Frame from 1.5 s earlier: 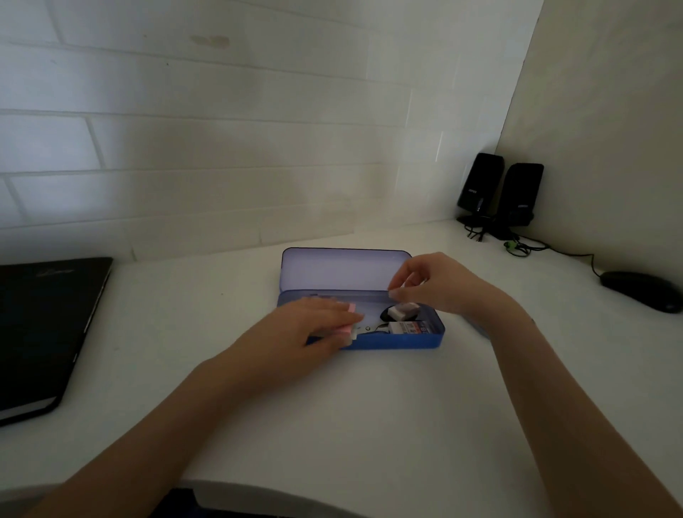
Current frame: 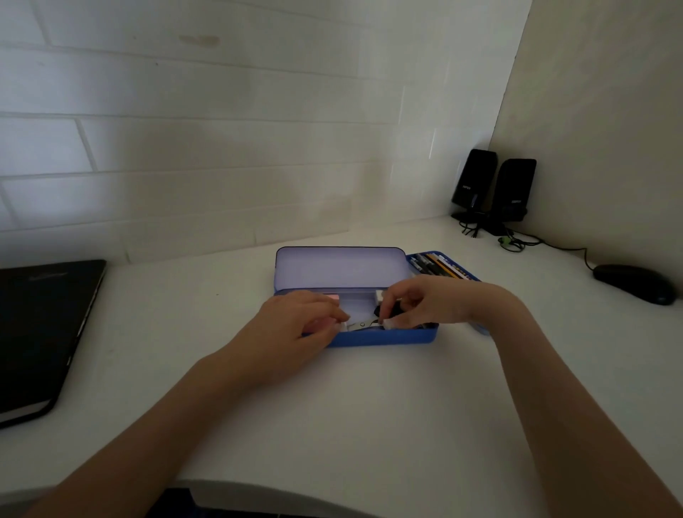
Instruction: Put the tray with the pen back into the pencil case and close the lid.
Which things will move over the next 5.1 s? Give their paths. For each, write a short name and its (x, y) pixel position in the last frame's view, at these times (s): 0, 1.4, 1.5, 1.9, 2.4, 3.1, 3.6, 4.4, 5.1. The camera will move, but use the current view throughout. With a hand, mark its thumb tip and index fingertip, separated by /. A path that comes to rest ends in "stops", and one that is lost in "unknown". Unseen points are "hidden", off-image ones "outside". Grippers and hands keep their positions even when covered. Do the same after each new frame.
blue tray with pens and pencils: (452, 280) (416, 258) (396, 266) (356, 308) (353, 308) (354, 308) (354, 308) (354, 308) hidden
left hand: (337, 323)/(349, 315) (321, 304)/(315, 280) (303, 287)/(299, 272) (316, 297)/(307, 269) (329, 329)/(323, 281) (332, 326)/(315, 271) (293, 276)/(285, 259) (273, 252)/(290, 279) (326, 306)/(326, 289)
right hand: (383, 324)/(381, 321) (409, 272)/(431, 222) (393, 288)/(404, 231) (370, 336)/(353, 276) (372, 334)/(356, 273) (417, 250)/(385, 253) (419, 276)/(416, 267) (431, 312)/(401, 271) (402, 283)/(385, 282)

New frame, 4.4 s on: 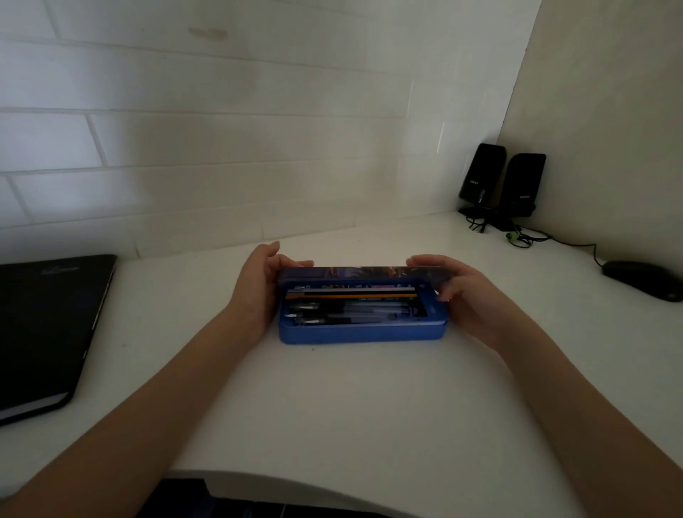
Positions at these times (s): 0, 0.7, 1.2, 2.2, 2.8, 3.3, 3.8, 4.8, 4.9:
blue tin pencil case: (363, 311) (361, 310) (358, 309) (364, 308) (362, 307) (360, 309) (362, 308) (193, 262) (191, 255)
left hand: (282, 247)/(300, 274) (336, 302)/(335, 284) (353, 324)/(343, 274) (371, 334)/(379, 279) (362, 280)/(343, 276) (403, 336)/(411, 281) (394, 332)/(387, 273) (219, 264)/(210, 232) (216, 260)/(210, 230)
right hand: (440, 307)/(411, 267) (411, 279)/(393, 278) (397, 289)/(392, 264) (436, 260)/(411, 254) (428, 260)/(414, 276) (423, 284)/(410, 271) (422, 262)/(409, 261) (240, 263)/(241, 234) (236, 259)/(240, 230)

